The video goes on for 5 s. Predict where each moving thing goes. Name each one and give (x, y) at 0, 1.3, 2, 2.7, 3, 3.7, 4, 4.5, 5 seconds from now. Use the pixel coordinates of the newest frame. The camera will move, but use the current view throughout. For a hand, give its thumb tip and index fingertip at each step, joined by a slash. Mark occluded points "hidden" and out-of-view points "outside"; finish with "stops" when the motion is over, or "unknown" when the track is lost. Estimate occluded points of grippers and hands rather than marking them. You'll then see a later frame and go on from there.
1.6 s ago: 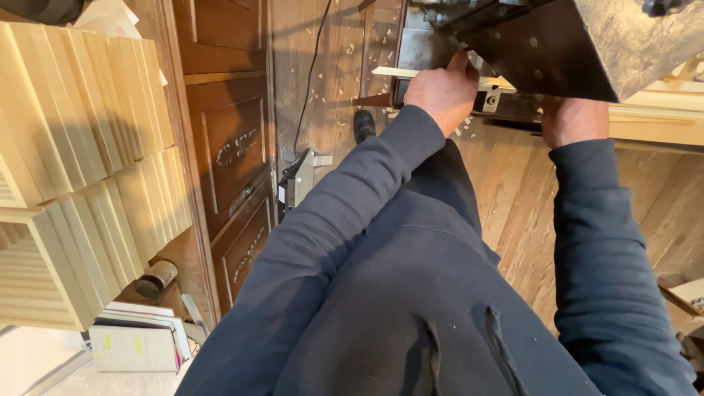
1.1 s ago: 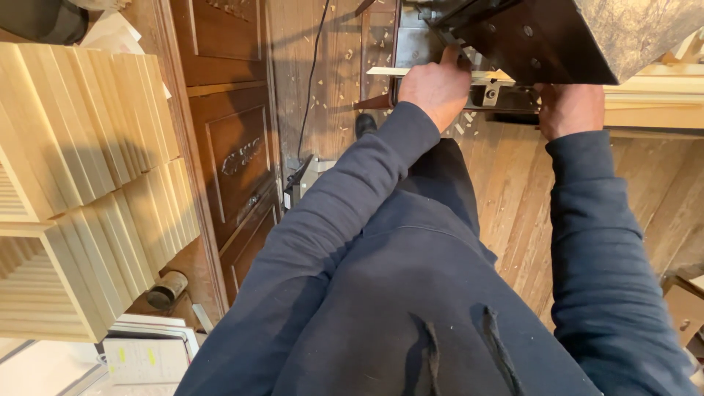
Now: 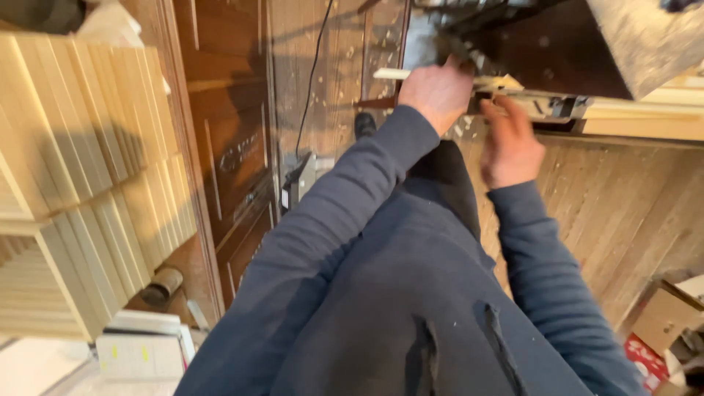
long thin wooden strip: (500, 85) (513, 95) (515, 91) (524, 99) (528, 101) (533, 98) (536, 99) (532, 95) (620, 67)
left hand: (457, 86)/(459, 76) (357, 106)/(360, 100) (381, 178)/(386, 188) (387, 83)/(381, 68) (386, 79)/(383, 71) (391, 76)/(391, 71) (390, 75)/(391, 70) (357, 59)/(359, 48) (435, 51)/(428, 54)
right hand: (500, 124)/(491, 100) (466, 96)/(459, 86) (463, 95)/(452, 83) (464, 96)/(454, 88) (467, 96)/(458, 88) (474, 93)/(464, 87) (475, 91)/(466, 87) (471, 83)/(463, 78) (463, 76)/(458, 64)

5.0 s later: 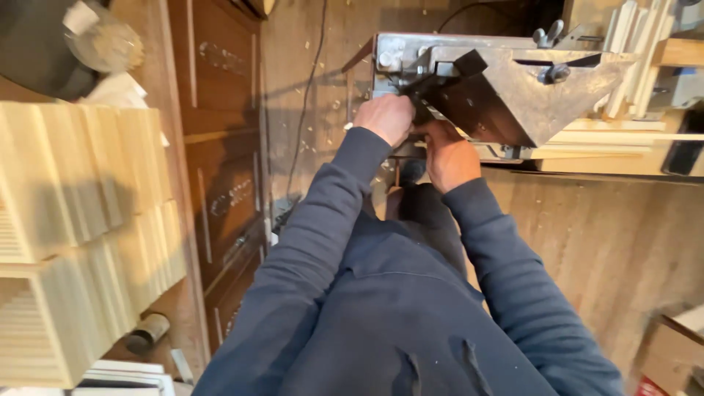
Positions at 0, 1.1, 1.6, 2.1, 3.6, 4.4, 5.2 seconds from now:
long thin wooden strip: (556, 135) (592, 131) (572, 125) (560, 128) (556, 127) (575, 121) (634, 134)
left hand: (406, 117)/(401, 119) (399, 118)/(403, 117) (405, 116)/(406, 115) (402, 116)/(406, 113) (407, 125)/(419, 101) (421, 118)/(422, 117) (415, 129)/(409, 119)
right hand: (429, 139)/(424, 129) (579, 120)/(565, 139) (559, 151)/(551, 155) (411, 155)/(431, 113) (405, 158)/(432, 111) (480, 173)/(481, 177) (571, 134)/(580, 115)

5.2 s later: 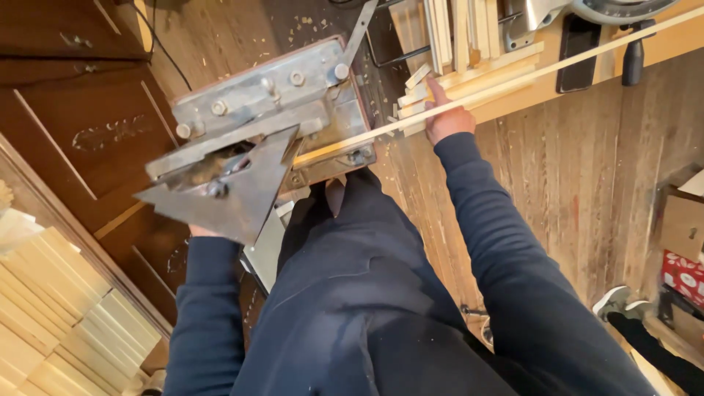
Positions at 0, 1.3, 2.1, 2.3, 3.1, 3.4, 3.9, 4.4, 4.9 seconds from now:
long thin wooden strip: (462, 102) (392, 125) (396, 133) (400, 131) (376, 134) (377, 134) (378, 142) (364, 141) (361, 137)
short wooden stick: hidden hidden (171, 193) (178, 176) (173, 180) (176, 190) (173, 193) (178, 206) (154, 212)
medium-length wooden slat: (442, 31) (378, 143) (388, 161) (387, 160) (421, 153) (424, 158) (308, 174) (231, 273) (261, 224)
left hand: (252, 172)/(246, 162) (241, 175)/(239, 171) (185, 187)/(178, 182) (182, 183)/(176, 179) (179, 186)/(181, 183) (179, 184)/(179, 182) (181, 192)/(177, 187) (191, 210)/(184, 202) (181, 219)/(179, 209)
right hand: (429, 104)/(430, 80) (371, 157)/(380, 136) (359, 149)/(367, 128) (359, 150)/(367, 130) (418, 121)/(409, 125) (463, 122)/(441, 124) (351, 168)/(349, 162) (222, 277)/(223, 273) (210, 220)/(203, 207)

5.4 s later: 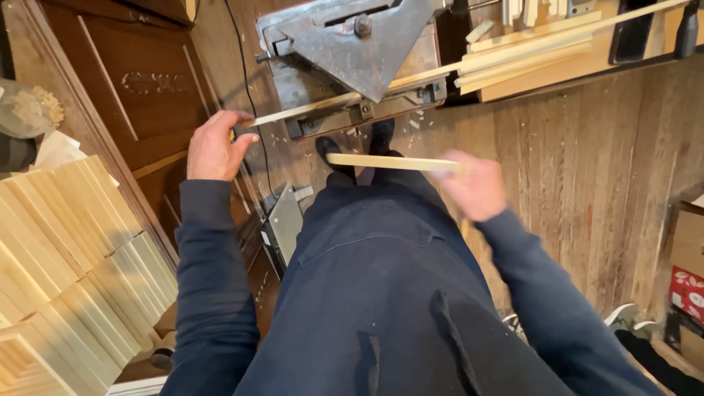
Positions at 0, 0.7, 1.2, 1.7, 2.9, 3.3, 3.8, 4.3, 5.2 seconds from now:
long thin wooden strip: (462, 66) (475, 58) (477, 53) (458, 66) (474, 69) (479, 72) (476, 74) (475, 72) (465, 79)
medium-length wooden slat: (398, 163) (584, 22) (607, 45) (541, 89) (352, 102) (349, 103) (342, 106) (318, 113) (309, 119)
left hand: (256, 138)/(246, 119) (251, 132)/(244, 117) (249, 127)/(247, 115) (259, 121)/(259, 116) (267, 128)/(267, 125) (265, 127)/(264, 127) (259, 126)/(264, 122) (244, 132)/(248, 129) (246, 136)/(225, 119)
right hand: (437, 170)/(441, 169) outside (518, 14)/(529, 4) (596, 47)/(583, 63) (394, 103)/(396, 83) (398, 103)/(403, 80) (390, 102)/(394, 82) (337, 139)/(330, 111) (330, 127)/(331, 115)

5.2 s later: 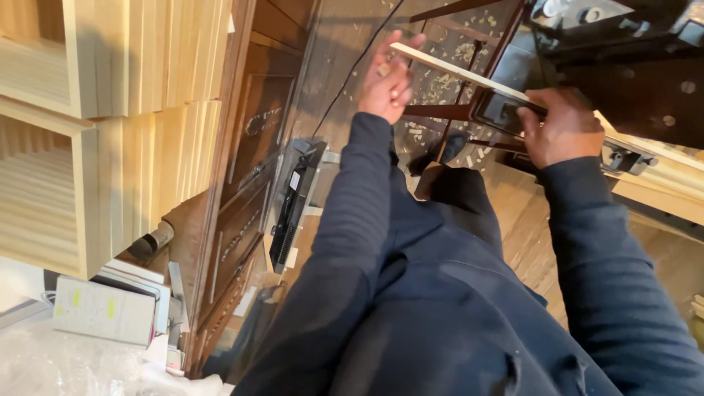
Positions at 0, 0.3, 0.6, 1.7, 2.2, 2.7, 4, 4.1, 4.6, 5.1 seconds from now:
long thin wooden strip: (621, 140) (622, 143) (622, 143) (622, 143) (619, 139) (622, 134) outside outside outside outside
short wooden stick: hidden (389, 72) (385, 70) (389, 67) hidden hidden (564, 39) (555, 52) hidden hidden
medium-length wooden slat: (500, 89) (500, 96) (503, 94) (505, 95) (503, 93) (506, 89) (546, 67) (550, 66) (534, 51) (529, 62)
left hand: (401, 65)/(396, 34) (404, 64)/(402, 51) (397, 62)/(394, 47) (399, 63)/(397, 53) (390, 62)/(391, 53) (392, 55)/(394, 46) (553, 35)/(562, 30) (542, 45)/(551, 43) (548, 62)/(542, 53) (543, 65)/(548, 63)
right hand: (522, 110)/(532, 99) (519, 114)/(531, 104) (521, 115)/(534, 106) (527, 118)/(535, 106) (526, 117)/(530, 98) (529, 117)/(543, 93) (559, 95)/(578, 74) (560, 93)/(578, 72) (564, 107)/(593, 73) (696, 128)/(668, 138)

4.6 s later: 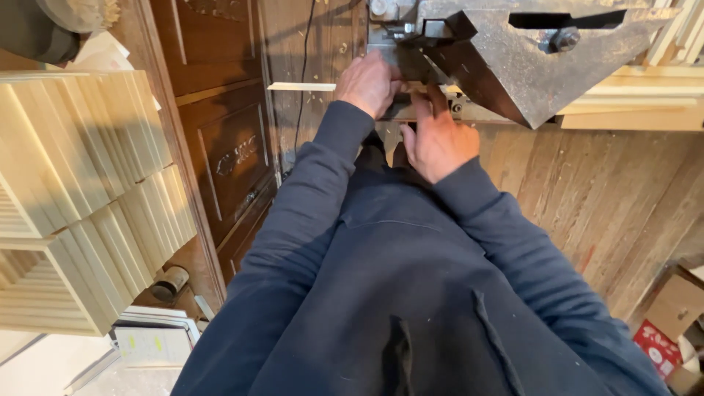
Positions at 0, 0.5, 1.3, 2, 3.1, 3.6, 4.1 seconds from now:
long thin wooden strip: (588, 90) (608, 85) (612, 91) (614, 89) (593, 88) stops
medium-length wooden slat: (374, 88) (386, 89) (390, 91) (398, 94) stops
left hand: (400, 86)/(396, 78) (399, 89)/(405, 83) (395, 93)/(408, 86) (400, 91)/(412, 86) (403, 90)/(414, 82) (401, 90)/(413, 82) (398, 90)/(409, 83)
right hand: (406, 132)/(419, 98) (589, 89)/(564, 106) (582, 88)/(568, 89) (580, 88)/(565, 83) (579, 79)/(548, 91) stops

